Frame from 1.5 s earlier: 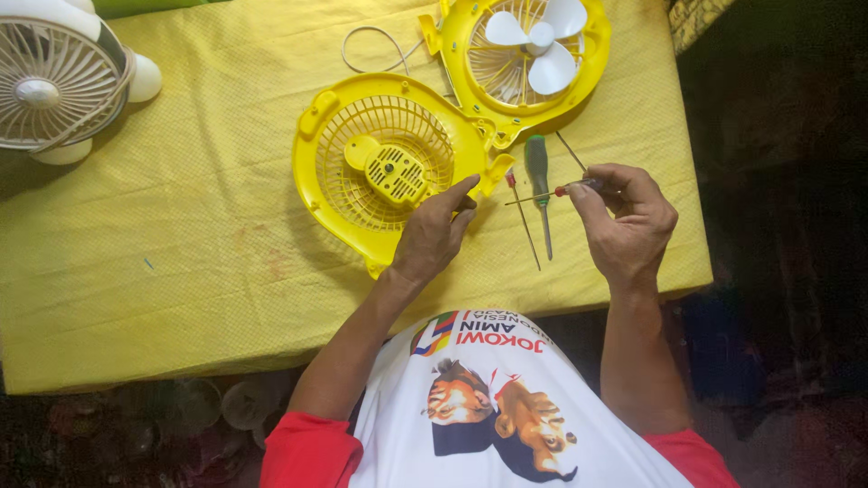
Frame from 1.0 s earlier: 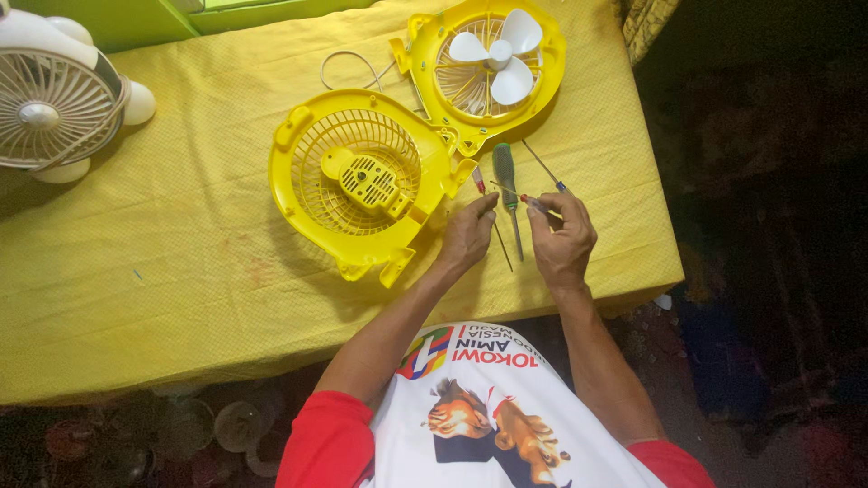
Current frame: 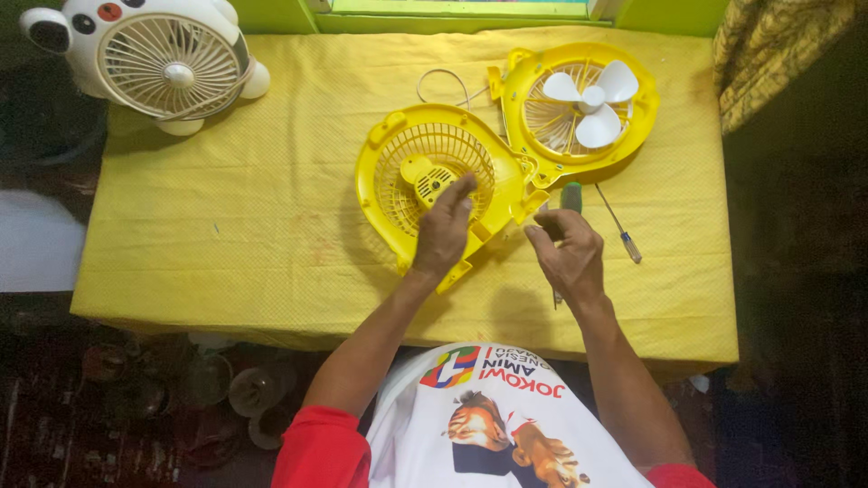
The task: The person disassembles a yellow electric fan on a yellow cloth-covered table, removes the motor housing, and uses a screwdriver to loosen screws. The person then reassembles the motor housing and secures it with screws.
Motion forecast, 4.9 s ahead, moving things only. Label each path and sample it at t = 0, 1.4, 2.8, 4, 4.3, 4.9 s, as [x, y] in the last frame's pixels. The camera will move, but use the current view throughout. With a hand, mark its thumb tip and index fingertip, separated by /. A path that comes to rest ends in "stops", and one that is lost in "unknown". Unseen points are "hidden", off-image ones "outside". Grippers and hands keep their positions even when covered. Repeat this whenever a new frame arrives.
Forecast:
yellow vented motor cover: [431, 183] [439, 180] [487, 203] [484, 185] [487, 184] [503, 179]
left hand: [468, 198]/[467, 174] [389, 165]/[400, 159] [485, 202]/[490, 187] [474, 183]/[477, 159] [477, 178]/[480, 157] [492, 177]/[496, 151]
right hand: [533, 228]/[541, 219] [464, 172]/[463, 156] [523, 201]/[520, 185] [545, 213]/[534, 203] [560, 205]/[541, 201] [542, 216]/[534, 200]

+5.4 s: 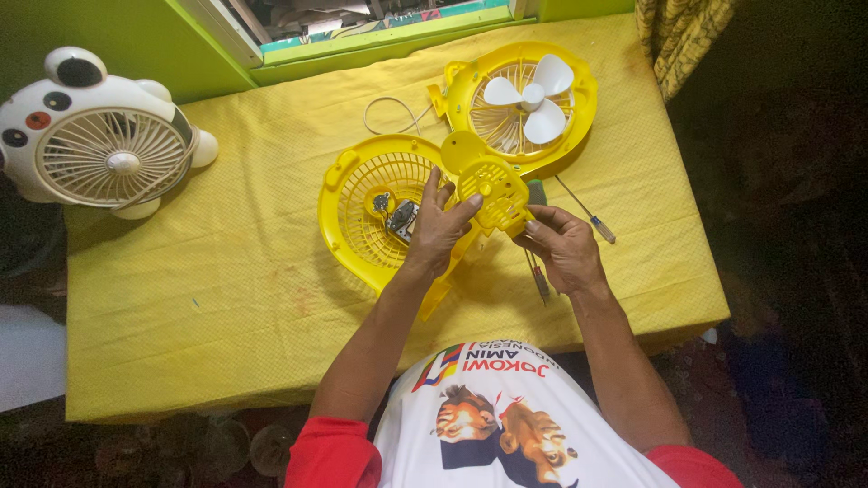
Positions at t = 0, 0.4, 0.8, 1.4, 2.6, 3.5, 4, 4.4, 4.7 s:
yellow vented motor cover: [490, 191] [493, 184] [519, 192] [550, 199] [547, 208] [474, 186] [418, 210] stops
left hand: [474, 199]/[436, 173] [453, 155]/[439, 149] [502, 151]/[471, 149] [535, 147]/[519, 143] [520, 167]/[514, 152] [430, 168]/[435, 159] [387, 195]/[394, 192] [383, 194]/[389, 191] [371, 185]/[387, 197]
right hand: [531, 222]/[524, 210] [532, 222]/[527, 210] [554, 229]/[550, 218] [583, 241]/[585, 227] [563, 249]/[581, 223] [526, 219]/[519, 203] [423, 237]/[436, 192] [413, 252]/[419, 190] [416, 244]/[429, 193]

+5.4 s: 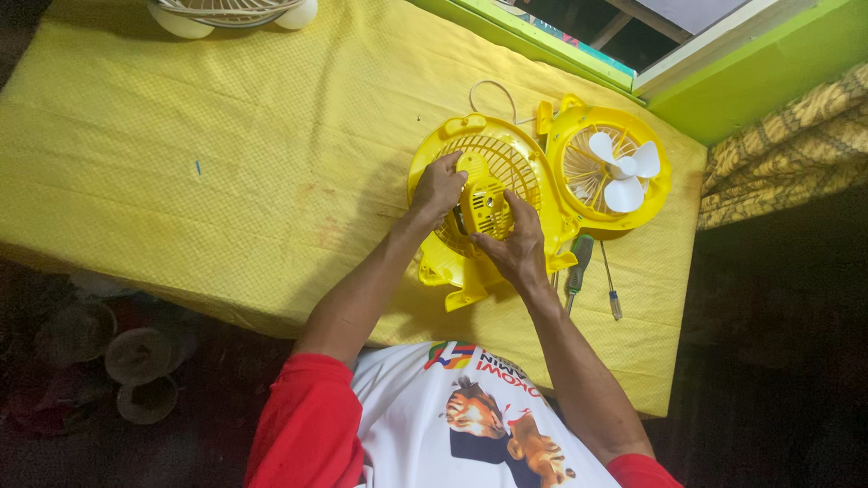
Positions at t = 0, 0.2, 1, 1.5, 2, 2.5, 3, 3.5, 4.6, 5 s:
left hand: [470, 167]/[464, 144] [470, 170]/[456, 139] [468, 173]/[460, 142] [468, 171]/[465, 135] [464, 172]/[465, 141] [466, 173]/[463, 142] [470, 182]/[463, 147] [473, 185]/[466, 148] [464, 187]/[460, 148] [459, 192]/[459, 152]
right hand: [475, 239]/[508, 192] [471, 240]/[504, 190] [472, 234]/[509, 186] [472, 233]/[507, 191] [474, 233]/[500, 196] [473, 233]/[499, 196] [469, 233]/[496, 194] [470, 232]/[496, 195] [488, 233]/[505, 202] [491, 227]/[501, 204]

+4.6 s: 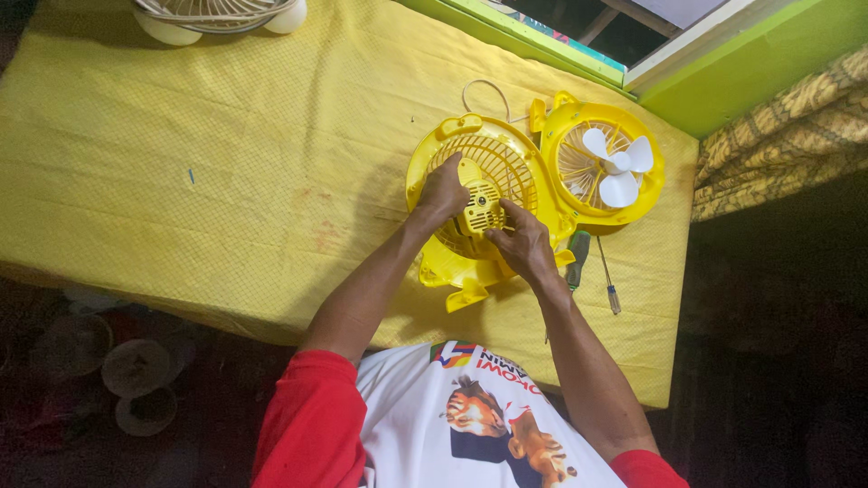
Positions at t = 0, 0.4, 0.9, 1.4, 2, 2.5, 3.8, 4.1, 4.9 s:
yellow vented motor cover: [480, 202] [475, 202] [473, 207] [477, 204] [477, 202] [468, 201] [455, 201] [455, 201] [468, 201]
left hand: [463, 186]/[458, 147] [457, 191]/[456, 152] [460, 189]/[456, 150] [460, 200]/[462, 158] [457, 204]/[463, 161] [464, 229]/[464, 186] [425, 224]/[419, 174] [406, 201]/[424, 161] [464, 242]/[471, 201]
right hand: [488, 232]/[504, 200] [491, 226]/[499, 203] [498, 220]/[499, 201] [509, 215]/[508, 196] [519, 202]/[516, 183] [528, 200]/[531, 183] [546, 244]/[549, 229] [529, 266]/[523, 256] [573, 271]/[568, 265]

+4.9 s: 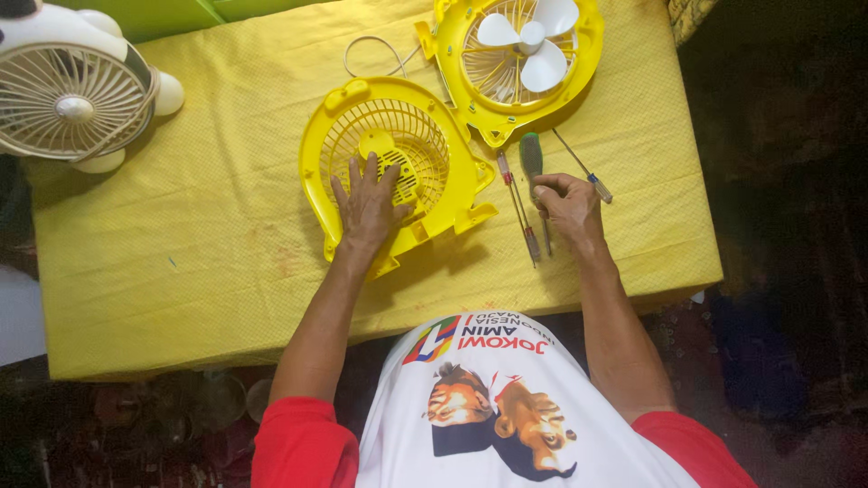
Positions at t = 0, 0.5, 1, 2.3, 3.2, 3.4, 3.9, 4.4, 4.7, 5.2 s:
yellow rear fan grille shell: [389, 168] [384, 165] [366, 165] [380, 168] stops
tiny metal screw: hidden hidden hidden hidden [493, 213] [512, 205] [472, 182] [383, 141] [374, 134] [373, 133]
left hand: [412, 211]/[398, 168] [437, 239]/[437, 205] [415, 237]/[416, 205] [482, 248]/[482, 223] [493, 234]/[474, 204] [508, 238]/[496, 201] [438, 213]/[428, 183] [361, 162]/[333, 146] [362, 162]/[338, 145] [360, 162]/[340, 144]
right hand: [536, 188]/[533, 181] [477, 205]/[474, 187] [456, 208]/[444, 192] [512, 205]/[502, 196] [495, 210]/[499, 204] [516, 207]/[519, 204] [476, 184]/[479, 176] [383, 142]/[387, 135] [376, 134]/[381, 128] [376, 132]/[379, 133]

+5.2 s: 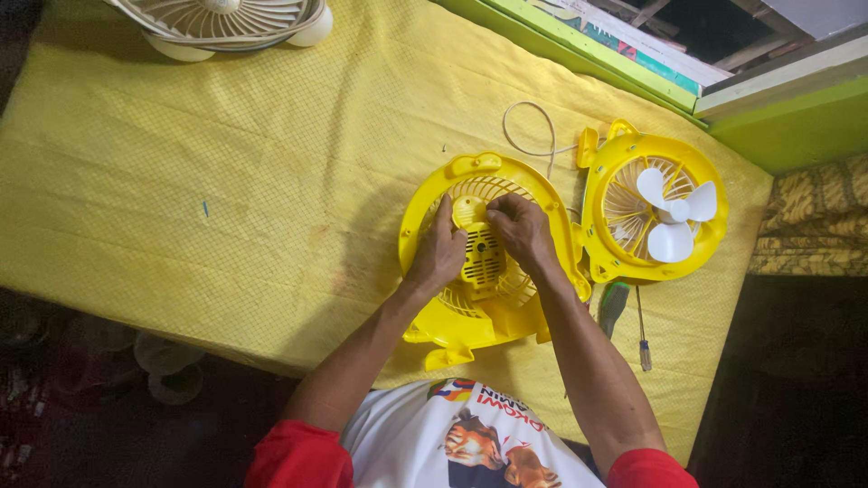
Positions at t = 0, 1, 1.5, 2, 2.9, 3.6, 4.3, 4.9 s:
yellow vented motor cover: [480, 249] [478, 248] [479, 250] [481, 251] [479, 254] [480, 254] [490, 260] [485, 271]
left hand: [460, 230]/[443, 194] [463, 235]/[446, 196] [465, 235]/[447, 196] [466, 238]/[446, 198] [467, 239]/[447, 202] [469, 239]/[446, 201] [483, 244]/[461, 197] [578, 358]/[581, 338]
right hand: [491, 213]/[490, 212] [472, 203]/[475, 198] [475, 205]/[476, 200] [474, 205]/[476, 195] [472, 203]/[476, 197] [489, 212]/[472, 200] [541, 230]/[540, 216] [646, 333]/[643, 325]

